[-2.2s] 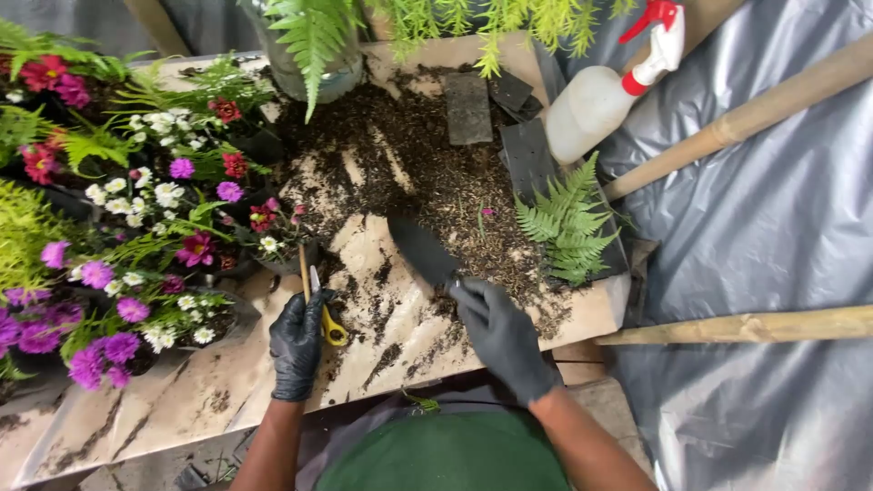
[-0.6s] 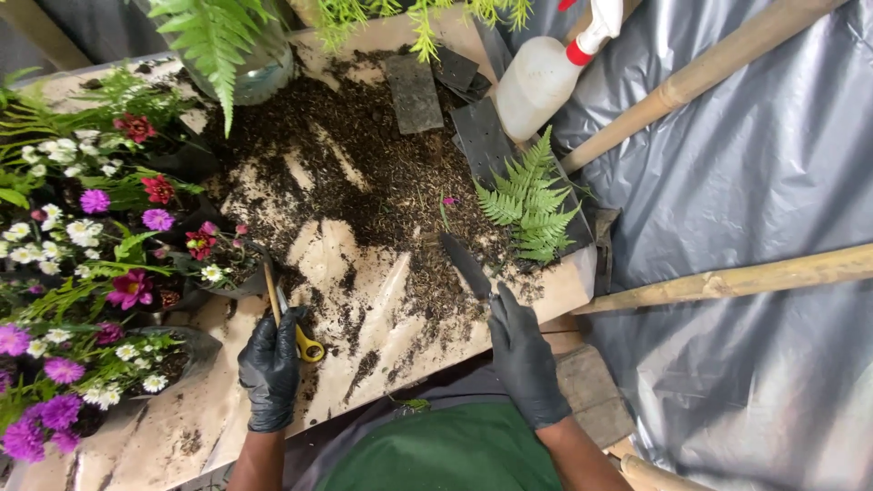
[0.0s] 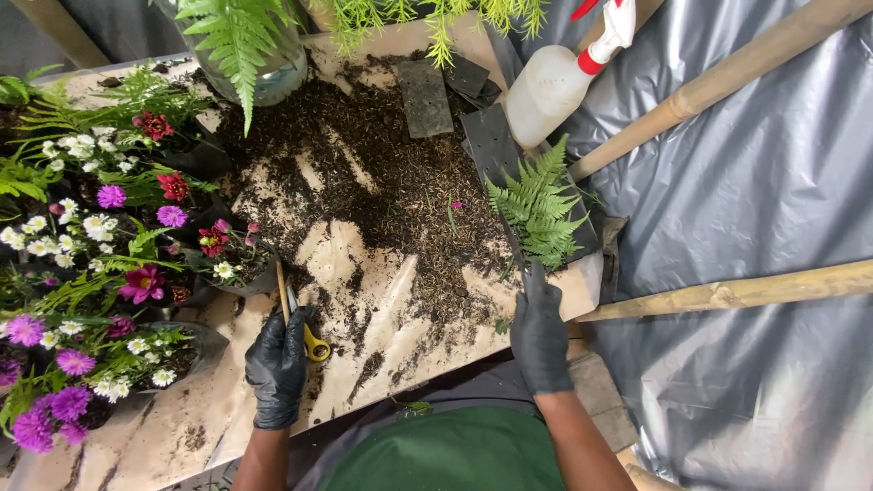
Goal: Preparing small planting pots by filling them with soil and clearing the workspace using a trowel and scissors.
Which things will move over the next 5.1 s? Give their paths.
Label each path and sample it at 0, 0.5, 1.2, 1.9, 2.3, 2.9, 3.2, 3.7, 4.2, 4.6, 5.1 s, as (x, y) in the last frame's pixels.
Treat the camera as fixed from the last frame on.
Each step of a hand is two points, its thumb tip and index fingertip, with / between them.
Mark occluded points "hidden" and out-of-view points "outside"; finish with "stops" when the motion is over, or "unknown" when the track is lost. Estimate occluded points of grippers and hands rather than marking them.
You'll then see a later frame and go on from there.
black garden trowel: (517, 252) (487, 190) (471, 165) (462, 175) (470, 147) (420, 126) (403, 111) (391, 97) (354, 137) (250, 125) (315, 102)
right hand: (519, 297)/(537, 260) (494, 230)/(501, 196) (480, 209)/(485, 176) (492, 215)/(475, 178) (472, 180)/(480, 165) (442, 162)/(449, 126) (421, 132)/(418, 104) (414, 126)/(402, 91) (395, 149)/(369, 127) (308, 130)/(274, 127) (358, 102)/(324, 79)

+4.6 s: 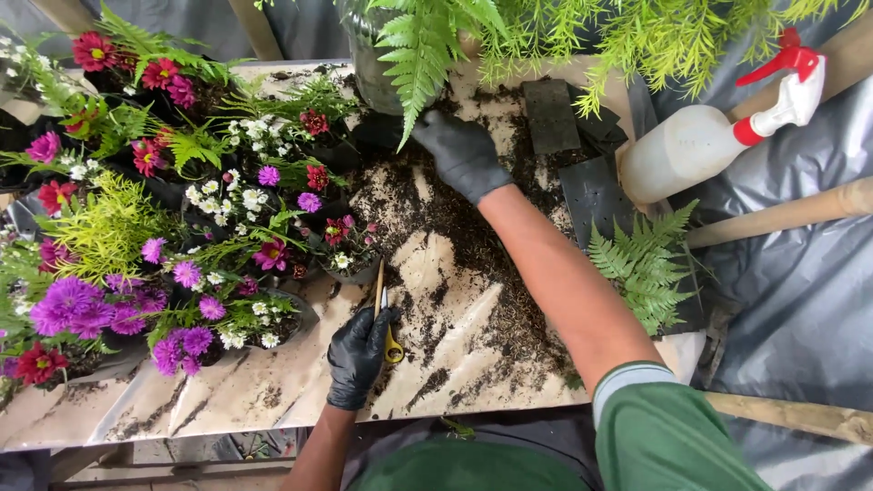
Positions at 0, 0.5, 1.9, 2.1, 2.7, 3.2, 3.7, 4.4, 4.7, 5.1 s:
black garden trowel: (389, 132) (450, 122) (475, 171) (494, 123) (504, 106) (453, 136) (458, 164) (444, 183) (414, 163) (451, 186)
right hand: (436, 144)/(408, 137) (490, 128)/(465, 102) (515, 178)/(498, 145) (525, 151)/(517, 118) (520, 139)/(522, 103) (491, 157)/(473, 125) (496, 166)/(481, 136) (491, 194)/(469, 165) (469, 178)/(442, 148) (500, 197)/(464, 172)

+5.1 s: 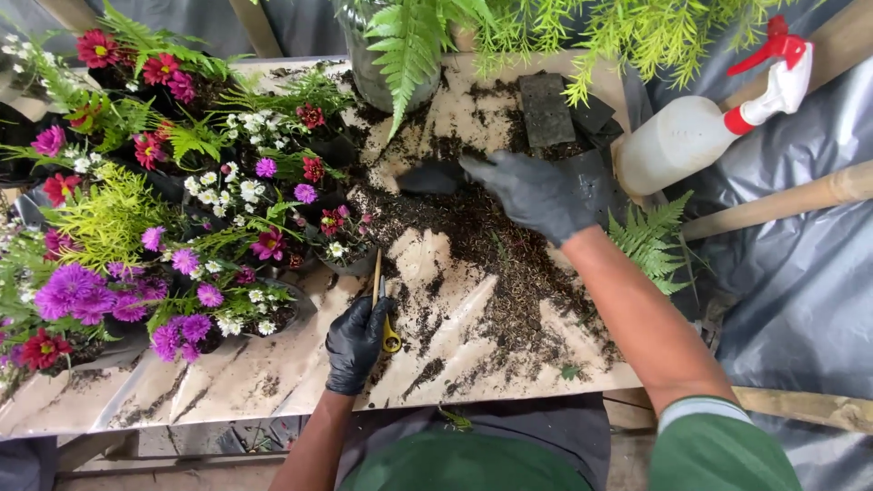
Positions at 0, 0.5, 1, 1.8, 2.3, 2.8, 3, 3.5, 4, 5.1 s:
black garden trowel: (441, 177) (430, 207) (427, 247) (412, 237) (417, 229) (491, 288) (526, 361) (523, 281) (475, 343) (417, 295)
yellow-handled scissors with wooden stick: (383, 307) (382, 306) (382, 306) (379, 305) (381, 305) (380, 307) (377, 305) (380, 308) (376, 309) (360, 310)
left hand: (387, 303)/(385, 302) (386, 305)/(385, 304) (389, 302)/(383, 299) (386, 299)/(381, 299) (385, 298)/(383, 293) (381, 302)/(380, 299) (378, 303)/(377, 301) (382, 298)/(381, 300) (381, 302)/(380, 300) (361, 298)/(374, 304)
right hand: (490, 188)/(453, 163) (473, 215)/(447, 196) (439, 292)/(445, 269) (418, 288)/(413, 264) (415, 272)/(415, 247) (539, 317)/(526, 292) (583, 382)/(564, 363) (574, 297)/(549, 277) (517, 370)/(503, 343) (439, 332)/(431, 305)

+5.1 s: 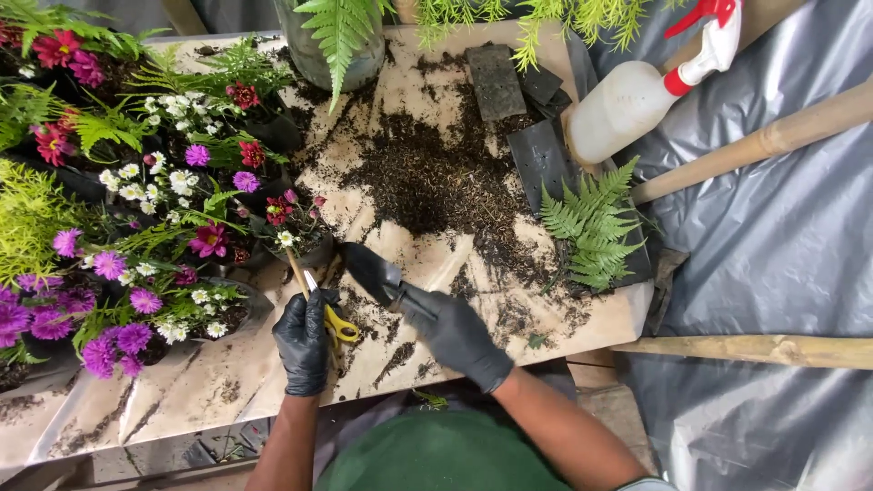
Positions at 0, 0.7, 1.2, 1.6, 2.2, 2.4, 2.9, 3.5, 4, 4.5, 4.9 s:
black garden trowel: (379, 280) (424, 229) (448, 235) (420, 355) (389, 289) (427, 224) (436, 219) (487, 236) (520, 307) (559, 313) (500, 226)
yellow-handled scissors with wooden stick: (321, 301) (322, 299) (323, 299) (322, 298) (316, 302) (319, 306) (338, 294) (346, 292) stops
left hand: (320, 289)/(336, 293) (322, 289)/(338, 295) (324, 290)/(337, 295) (323, 288)/(337, 294) (317, 292)/(328, 298) (321, 294)/(334, 301) (341, 289)/(353, 296) (346, 283)/(359, 288) stops
right hand: (405, 316)/(395, 289) (456, 272)/(446, 238) (486, 268)/(471, 239) (461, 368)/(446, 346) (434, 322)/(424, 303) (459, 257)/(449, 233) (470, 258)/(465, 229) (522, 266)/(512, 243) (534, 369)/(548, 343) (562, 352)/(527, 389) (510, 262)/(498, 247)

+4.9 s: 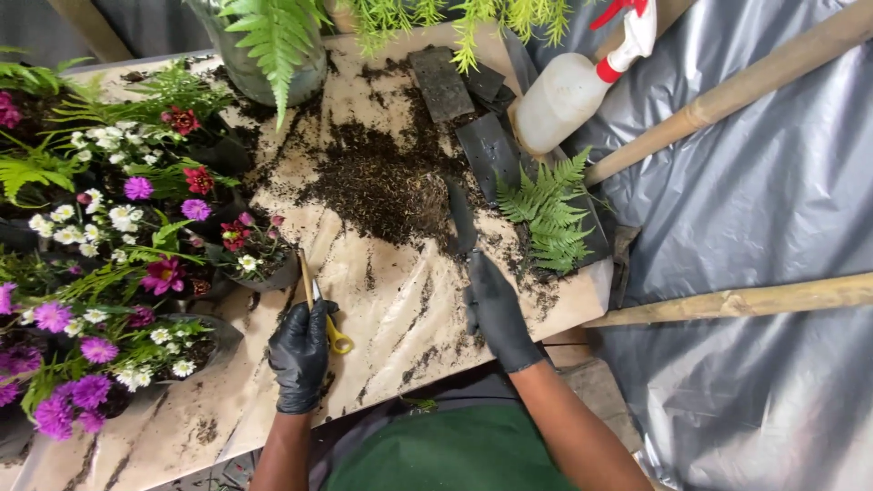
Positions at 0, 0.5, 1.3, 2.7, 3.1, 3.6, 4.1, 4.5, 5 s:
black garden trowel: (464, 225) (504, 213) (481, 160) (453, 190) stops
flat black plastic planting bag: (490, 153) (490, 153) (490, 153) (481, 104) (481, 145) (468, 143) (460, 120) (479, 117) (500, 107)
large fern frond: (544, 200) (544, 200) (544, 200) (544, 200) (524, 201) (500, 201) (485, 180) (506, 172) (508, 168)
right hand: (477, 259)/(465, 245) (510, 255)/(532, 230) (487, 191)/(509, 166) (464, 147)/(499, 103) (494, 156)/(499, 152) (474, 145)/(493, 131) (473, 130)/(476, 140) (489, 122)/(493, 110) (515, 116)/(514, 113)

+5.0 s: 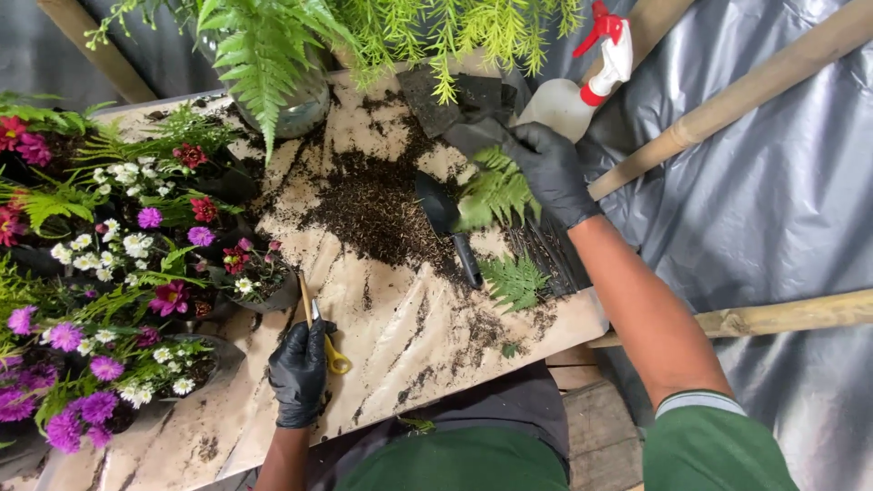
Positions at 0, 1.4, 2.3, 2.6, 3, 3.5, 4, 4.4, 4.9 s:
black garden trowel: (443, 218) (443, 218) (443, 218) (446, 219) (473, 181) (478, 152) (474, 162) (486, 156) (480, 170)
flat black plastic planting bag: (477, 136) (540, 218) (567, 250) stops
large fern frond: (496, 192) (475, 236) (545, 217) (547, 205) stops
right hand: (502, 142)/(502, 139) (552, 224)/(545, 220) (573, 232)/(580, 249) (444, 263)/(462, 226) (494, 212)/(496, 186) (493, 187)/(496, 175) (505, 224)/(511, 200) (507, 218)/(514, 187) (508, 199)/(506, 194)

